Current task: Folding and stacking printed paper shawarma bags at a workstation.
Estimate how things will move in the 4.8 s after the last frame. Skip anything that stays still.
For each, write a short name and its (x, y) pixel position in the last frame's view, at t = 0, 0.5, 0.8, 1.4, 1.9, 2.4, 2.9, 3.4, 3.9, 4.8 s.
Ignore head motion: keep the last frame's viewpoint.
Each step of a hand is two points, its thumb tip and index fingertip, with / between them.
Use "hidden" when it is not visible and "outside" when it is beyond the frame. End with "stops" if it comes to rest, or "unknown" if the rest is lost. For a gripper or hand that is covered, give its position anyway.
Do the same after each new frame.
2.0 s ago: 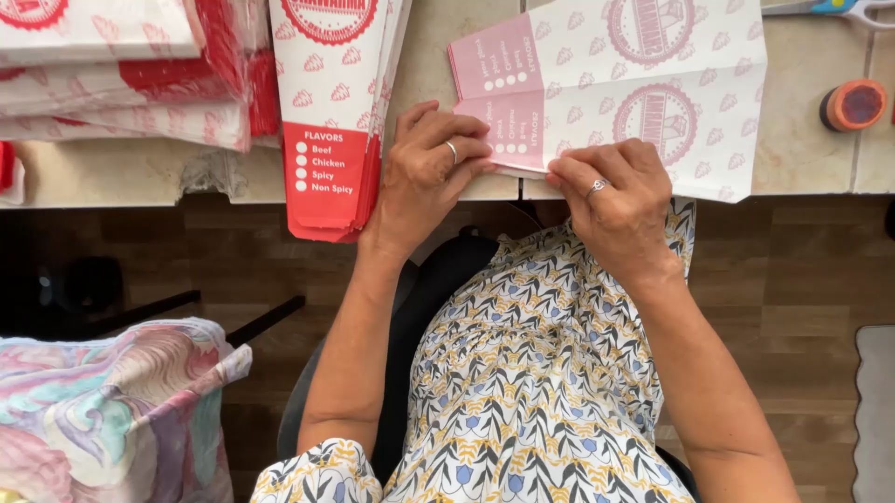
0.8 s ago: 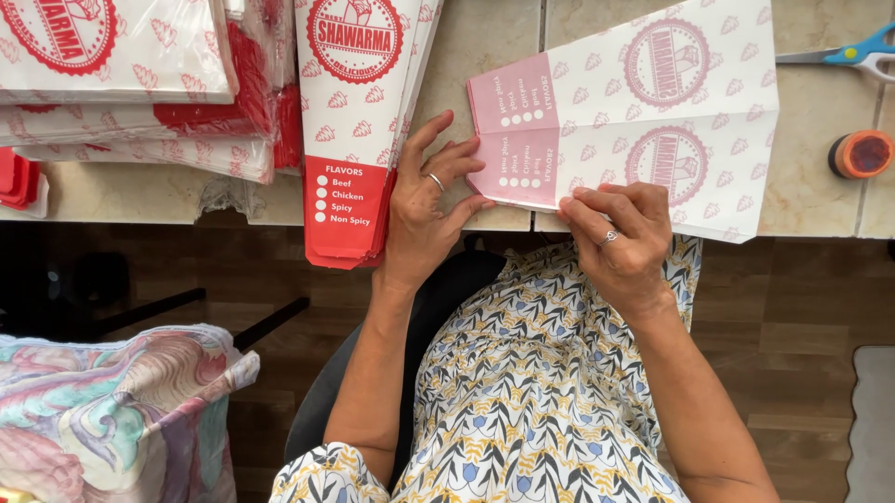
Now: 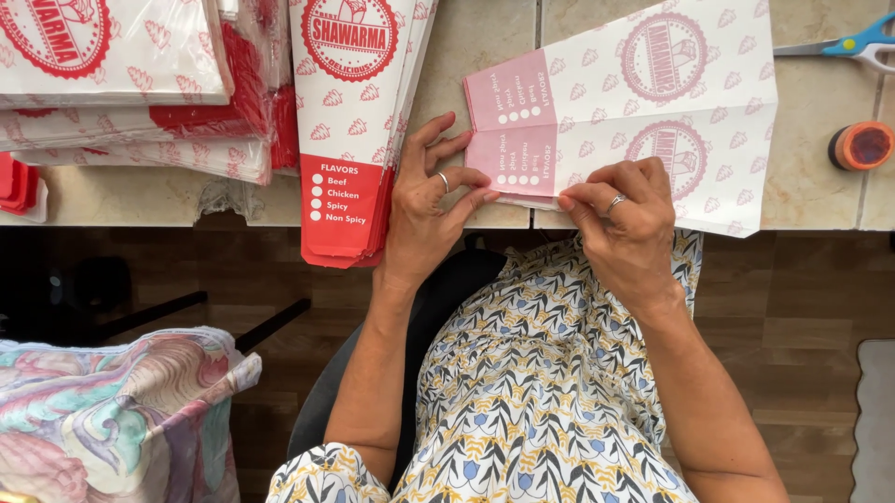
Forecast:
left hand: (500, 191)/(485, 183) (498, 172)/(482, 178) (497, 168)/(481, 175) (531, 195)/(533, 189) (569, 258)/(574, 189) (554, 277)/(584, 191) (541, 273)/(595, 193) (544, 265)/(597, 191) (538, 255)/(590, 189) (543, 253)/(595, 189)
right hand: (564, 189)/(567, 193) (565, 186)/(577, 181) (567, 188)/(576, 182) (566, 187)/(581, 182) (613, 191)/(622, 185) (609, 195)/(632, 188) (643, 199)/(664, 190) (651, 201)/(688, 195) (669, 196)/(690, 195) (835, 153)/(853, 148)

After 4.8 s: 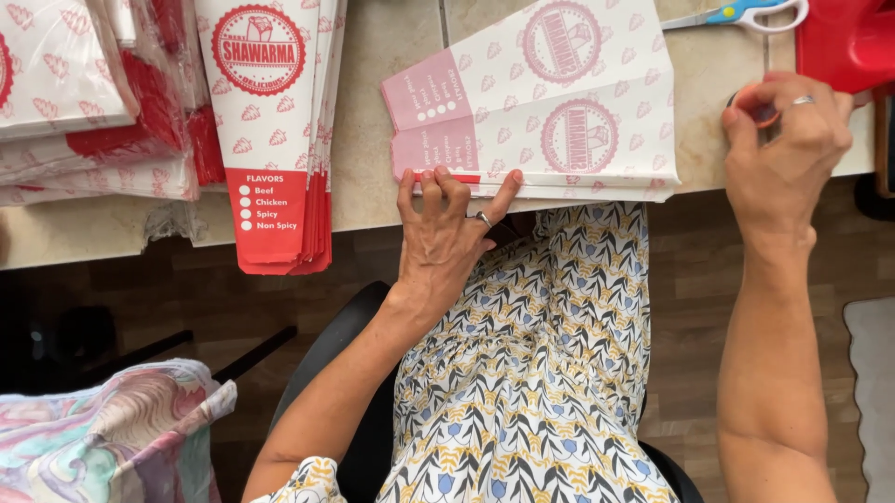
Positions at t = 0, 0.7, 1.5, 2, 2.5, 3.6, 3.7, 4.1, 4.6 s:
small round orange cap: (752, 106) (585, 191) (608, 186) (534, 193) (464, 177) (390, 171) (370, 156) (363, 152) (363, 152)
left hand: (490, 246)/(516, 176) (484, 242)/(512, 176) (456, 211)/(472, 183) (484, 218)/(464, 174) (499, 224)/(467, 176) (397, 178)/(390, 163) (377, 169)/(368, 151) (444, 202)/(455, 185) (507, 217)/(506, 198)
right hand: (733, 117)/(745, 110) (564, 204)/(571, 177) (586, 192)/(597, 172) (520, 212)/(546, 151) (500, 208)/(516, 177) (534, 196)/(538, 187) (535, 190)/(534, 190) (530, 186)/(539, 180) (527, 164)/(538, 168)

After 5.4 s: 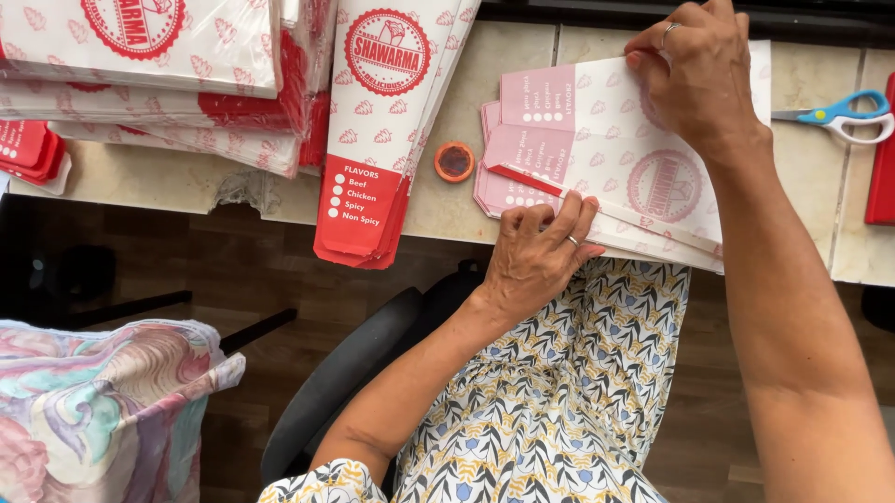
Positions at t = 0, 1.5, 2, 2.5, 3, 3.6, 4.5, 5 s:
red and white shawarma paper bag: (636, 151) (641, 177) (652, 185) (649, 186) (647, 186) (647, 186) (614, 174) (618, 174)
small round orange cap: (453, 162) (453, 162) (453, 162) (453, 162) (453, 162) (453, 162) (453, 162) (570, 148)
left hand: (603, 246)/(591, 199) (545, 181)/(543, 187) (540, 180)/(544, 188) (540, 170)/(548, 181) (543, 177)/(561, 178) (558, 178)/(554, 191) (616, 262)/(633, 206) (614, 254)/(602, 225)
right hand: (635, 54)/(630, 46) (615, 210)/(617, 212) (686, 232)/(689, 234) (702, 223)/(699, 236) (715, 249)/(712, 250) (713, 249)/(711, 251) (645, 194)/(616, 180) (549, 159)/(554, 137)

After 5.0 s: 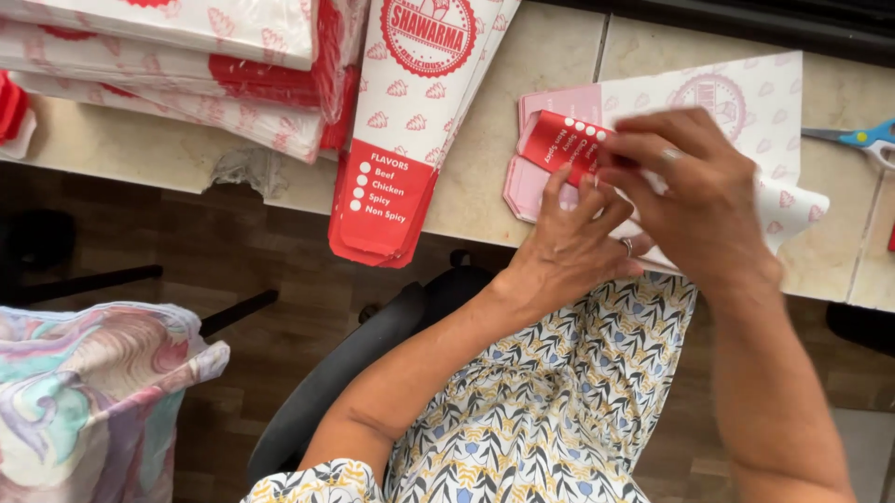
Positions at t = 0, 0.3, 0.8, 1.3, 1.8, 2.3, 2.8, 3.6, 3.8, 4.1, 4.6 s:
red and white shawarma paper bag: (664, 189) (718, 186) (687, 185) (702, 200) (719, 213) (757, 222) (808, 262) (821, 311) (539, 242) (512, 211) (561, 247)
small round orange cap: (615, 156) (582, 137) (781, 190) (634, 144) (594, 141) (850, 202) (778, 276) (863, 260) (860, 261) (863, 263) (876, 263)
left hand: (645, 268)/(635, 238) (638, 272)/(666, 226) (643, 278)/(673, 222) (643, 270)/(673, 222) (645, 266)/(676, 222) (643, 267)/(670, 224) (597, 220)/(675, 222) (454, 138)/(490, 108) (383, 149)/(366, 145) (440, 195)/(379, 140) (485, 178)/(416, 129)
right hand: (595, 167)/(607, 144) (575, 142)/(573, 134) (779, 191)/(786, 185) (629, 161)/(625, 146) (585, 155)/(581, 139) (824, 201)/(848, 192) (757, 286)/(777, 275) (846, 263)/(880, 240) (843, 264)/(875, 240) (846, 259)/(873, 246) (788, 262)/(802, 262)

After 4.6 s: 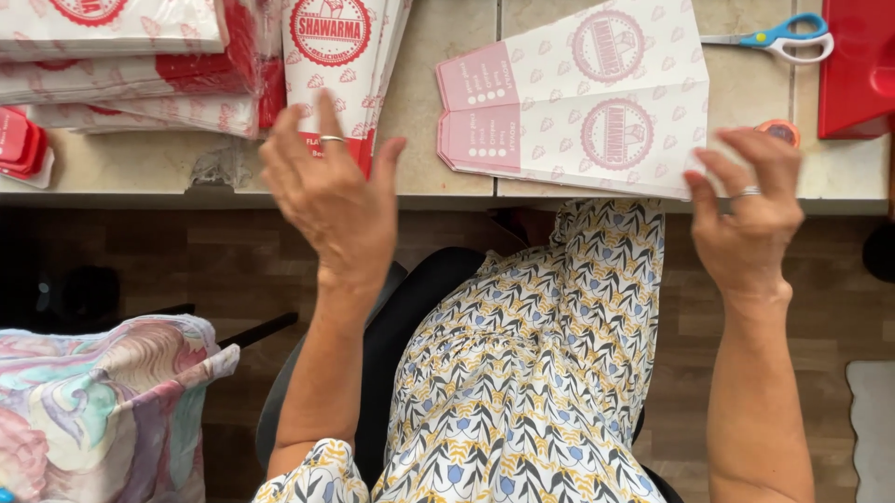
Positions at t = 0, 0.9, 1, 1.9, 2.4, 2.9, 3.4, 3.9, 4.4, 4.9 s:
left hand: (403, 133)/(320, 89) (475, 180)/(450, 93) (471, 177)/(450, 86) (480, 173)/(456, 132) (483, 177)/(457, 132) (481, 167)/(457, 138) (482, 169)/(458, 135) (482, 176)/(457, 136) (480, 179)/(450, 98) (475, 170)/(452, 104)
right hand: (693, 160)/(700, 154) (659, 208)/(703, 146) (658, 205)/(693, 149) (584, 186)/(589, 167) (582, 178)/(588, 171) (580, 178)/(588, 173) (580, 169)/(589, 171) (580, 170)/(590, 171) (616, 193)/(660, 134) (637, 209)/(689, 116)

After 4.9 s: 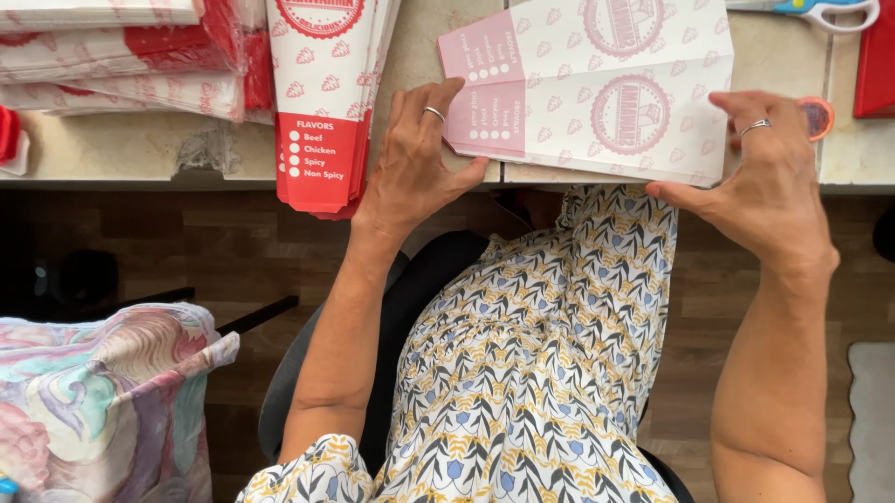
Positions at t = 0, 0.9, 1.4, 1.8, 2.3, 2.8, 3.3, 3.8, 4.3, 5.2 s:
left hand: (481, 153)/(458, 80) (491, 152)/(443, 91) (488, 152)/(453, 69) (486, 151)/(468, 115) (487, 154)/(467, 118) (489, 154)/(467, 120) (494, 147)/(468, 121) (495, 150)/(468, 121) (475, 143)/(465, 139) (478, 131)/(460, 129)
right hand: (655, 194)/(718, 92) (494, 63)/outside (683, 187)/(721, 127) (672, 197)/(711, 131) (580, 159)/(580, 156) (576, 158)/(582, 154) (582, 148)/(586, 147) (525, 142)/(534, 147) (530, 138)/(536, 144) (535, 136)/(544, 141)

